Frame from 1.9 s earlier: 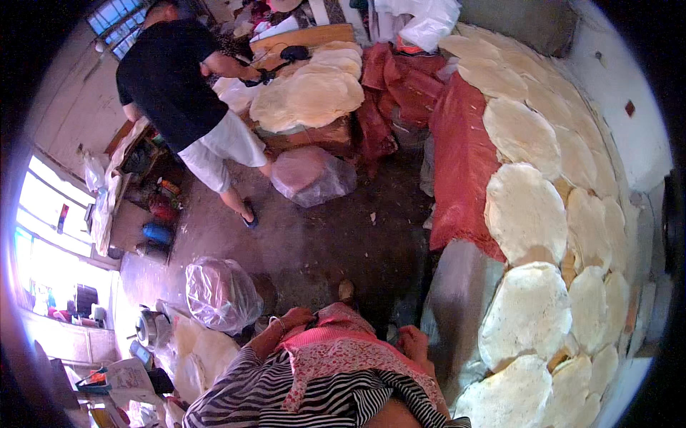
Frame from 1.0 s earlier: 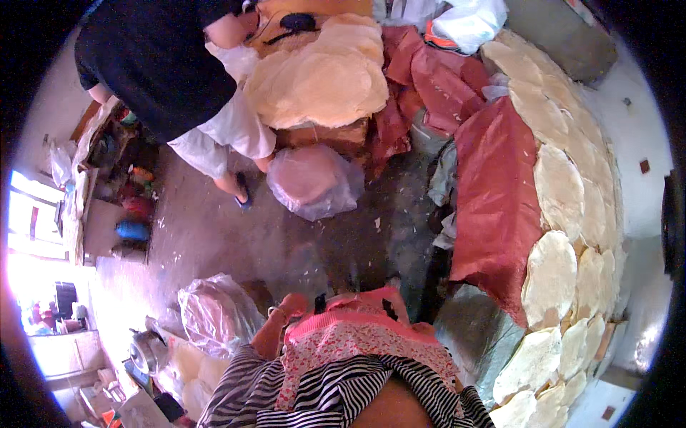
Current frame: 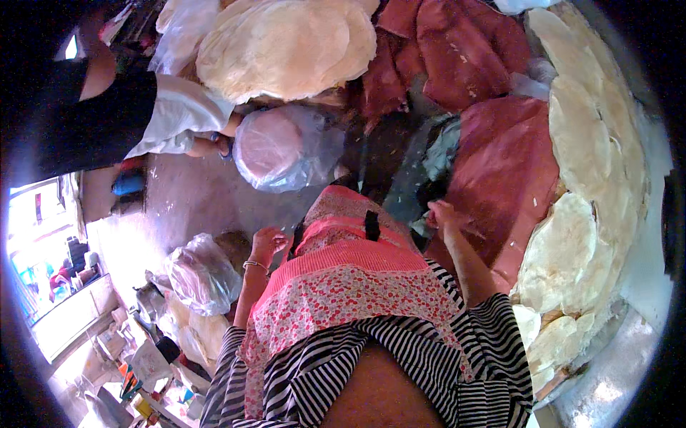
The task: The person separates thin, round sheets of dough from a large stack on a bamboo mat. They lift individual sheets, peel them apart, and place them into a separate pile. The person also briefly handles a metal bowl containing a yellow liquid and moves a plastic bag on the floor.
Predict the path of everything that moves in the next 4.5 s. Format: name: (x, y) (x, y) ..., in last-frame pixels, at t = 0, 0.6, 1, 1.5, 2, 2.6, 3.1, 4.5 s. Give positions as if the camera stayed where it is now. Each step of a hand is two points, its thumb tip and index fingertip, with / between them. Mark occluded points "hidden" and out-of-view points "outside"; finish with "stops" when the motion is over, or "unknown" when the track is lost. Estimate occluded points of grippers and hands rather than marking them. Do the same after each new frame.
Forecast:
pink stool covered in a clear plastic bag: (283, 148) (283, 148) (283, 148) (273, 150) (293, 174) (268, 158) stops
bunch of thin round dough sheets: (300, 48) (300, 48) (300, 48) (300, 48) (300, 48) (300, 48) (293, 47) outside
left hand: (277, 229)/(279, 229) (286, 180)/(289, 183) (279, 175)/(286, 183) (276, 177)/(280, 174) (293, 209)/(296, 209) (285, 117)/(282, 117) (282, 89)/(281, 92) (281, 81)/(281, 83)
right hand: (429, 203)/(431, 209) (430, 171)/(433, 177) (423, 139)/(426, 144) (424, 136)/(427, 140) (411, 108)/(413, 114) (352, 91)/(360, 92) (327, 77)/(333, 73) outside

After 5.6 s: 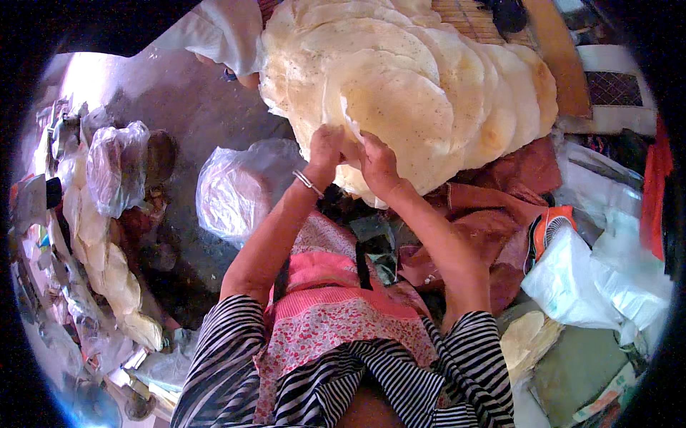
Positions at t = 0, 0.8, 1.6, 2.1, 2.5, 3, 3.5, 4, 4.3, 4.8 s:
bunch of thin round dough sheets: (397, 120) (463, 116) (393, 80) (510, 118) (439, 98) (434, 94) (498, 103) (419, 100) (434, 99) (516, 113)
left hand: (342, 127)/(345, 130) (290, 104)/(283, 102) (360, 100)/(362, 90) (340, 125)/(338, 121) (367, 99)/(364, 97) (394, 91)/(394, 92) (331, 96)/(326, 92) (371, 81)/(371, 81) (374, 78)/(382, 80) (375, 100)/(375, 110)
right hand: (360, 146)/(360, 132) (497, 110)/(491, 102) (348, 71)/(362, 77) (556, 125)/(554, 113) (413, 110)/(411, 107) (399, 99)/(401, 100) (520, 96)/(520, 87) (373, 93)/(378, 93) (418, 96)/(416, 94) (555, 100)/(550, 88)

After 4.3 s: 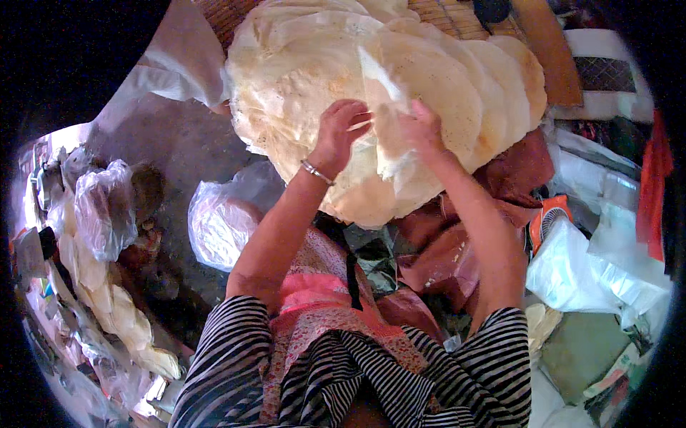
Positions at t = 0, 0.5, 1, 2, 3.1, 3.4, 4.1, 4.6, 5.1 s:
bunch of thin round dough sheets: (418, 107) (519, 132) (444, 150) (375, 153) (436, 271) (463, 373) (441, 375) (426, 390) (431, 394)
left hand: (353, 105)/(362, 104) (356, 124)/(358, 132) (306, 164)/(332, 152) (297, 153)/(291, 147) (392, 208)/(395, 194) (475, 324)/(484, 309) (452, 340)/(458, 330) (429, 364)/(441, 363) (437, 357)/(437, 352)
right hand: (402, 115)/(399, 111) (553, 121)/(547, 104) (524, 205)/(534, 174) (436, 166)/(431, 167) (462, 309)/(472, 302) (452, 389)/(456, 386) (428, 389)/(426, 388) (413, 401)/(412, 400) (434, 405)/(442, 404)

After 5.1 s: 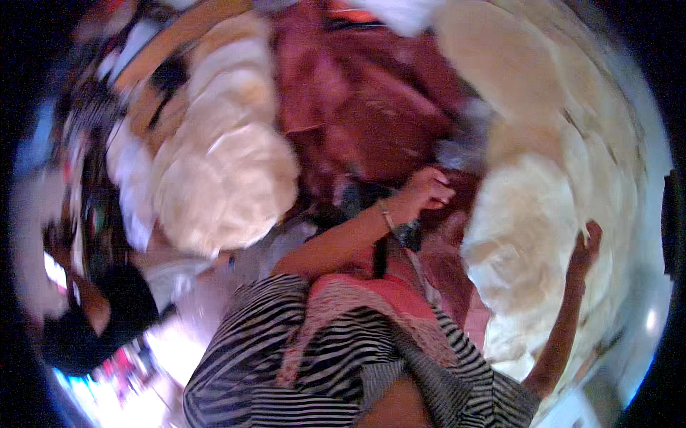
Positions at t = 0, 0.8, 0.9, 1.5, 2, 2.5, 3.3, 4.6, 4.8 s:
bunch of thin round speckled dough sheets: (220, 193) (220, 193) (242, 186) (293, 172) (288, 178) (301, 169) (311, 65) (328, 79) (345, 38)
left hand: (446, 189)/(446, 184) (224, 232)/(226, 231) (222, 230)/(224, 231) (275, 225)/(273, 219) (221, 227)/(229, 212) (224, 204)/(228, 200) (232, 218)/(233, 216) (245, 222)/(245, 226) (242, 222)/(242, 224)
right hand: (582, 233)/(588, 221) (251, 183)/(254, 180) (244, 181)/(249, 178) (298, 175)/(300, 174) (243, 214)/(242, 203) (226, 196)/(235, 191) (249, 124)/(247, 121) (301, 35)/(305, 38) outside

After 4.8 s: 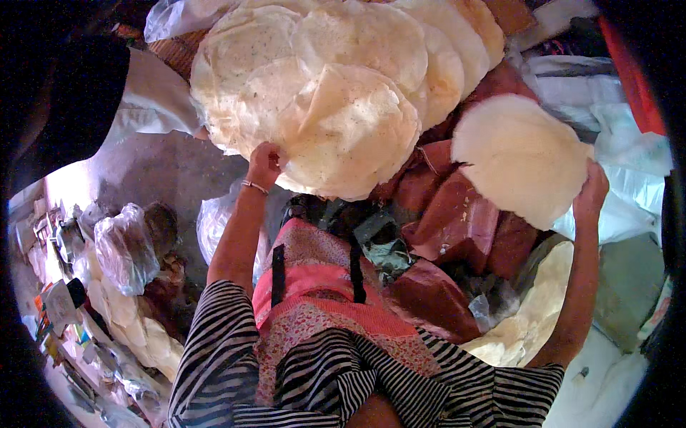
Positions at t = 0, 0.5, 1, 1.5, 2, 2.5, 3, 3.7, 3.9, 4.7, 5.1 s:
bunch of thin round speckled dough sheets: (521, 158) (353, 139) (367, 143) (362, 160) (365, 173) (371, 174) (396, 199) (377, 127) (376, 124) (367, 122) (367, 134)
left hand: (276, 146)/(275, 148) (319, 136)/(325, 122) (362, 155)/(359, 131) (351, 162)/(356, 153) (342, 163)/(339, 156) (371, 200)/(362, 160) (412, 224)/(421, 192) (300, 101)/(302, 106) (309, 101)/(313, 106) (330, 105)/(339, 102) (337, 120)/(347, 114)
right hand: (586, 161)/(579, 154) (366, 150)/(364, 139) (385, 159)/(382, 143) (370, 188)/(369, 173) (374, 192)/(363, 180) (382, 187)/(375, 177) (448, 220)/(445, 210) (363, 125)/(359, 119) (357, 120)/(352, 116) (343, 116)/(348, 113) (358, 133)/(360, 126)

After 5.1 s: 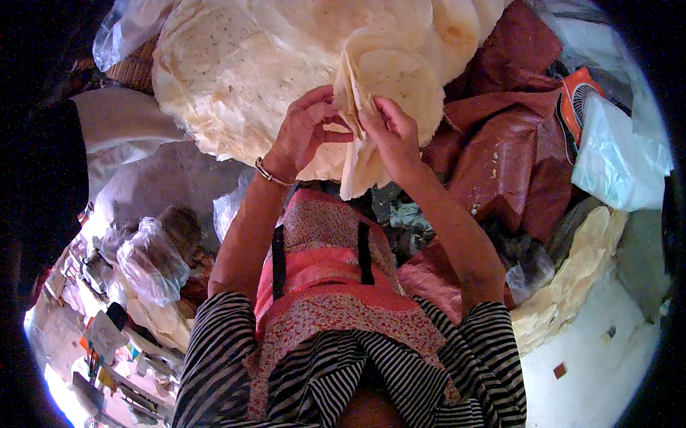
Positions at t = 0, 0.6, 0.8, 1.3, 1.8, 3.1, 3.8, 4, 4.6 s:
bunch of thin round speckled dough sheets: (375, 112) (362, 127) (407, 124) (542, 145) (343, 100) (435, 88) (344, 108) (338, 107) (322, 114)
left hand: (333, 105)/(345, 91) (333, 108)/(331, 112) (300, 106)/(300, 112) (264, 112)/(264, 115) (275, 117)/(284, 116) (272, 117)/(271, 120) (283, 132)/(283, 129) (279, 135)/(282, 135) (269, 128)/(273, 121)
right hand: (364, 115)/(365, 103) (375, 123)/(375, 116) (450, 132)/(448, 127) (599, 152)/(598, 142) (319, 118)/(312, 107) (493, 93)/(492, 90) (315, 135)/(319, 133) (299, 133)/(304, 130) (311, 82)/(296, 61)

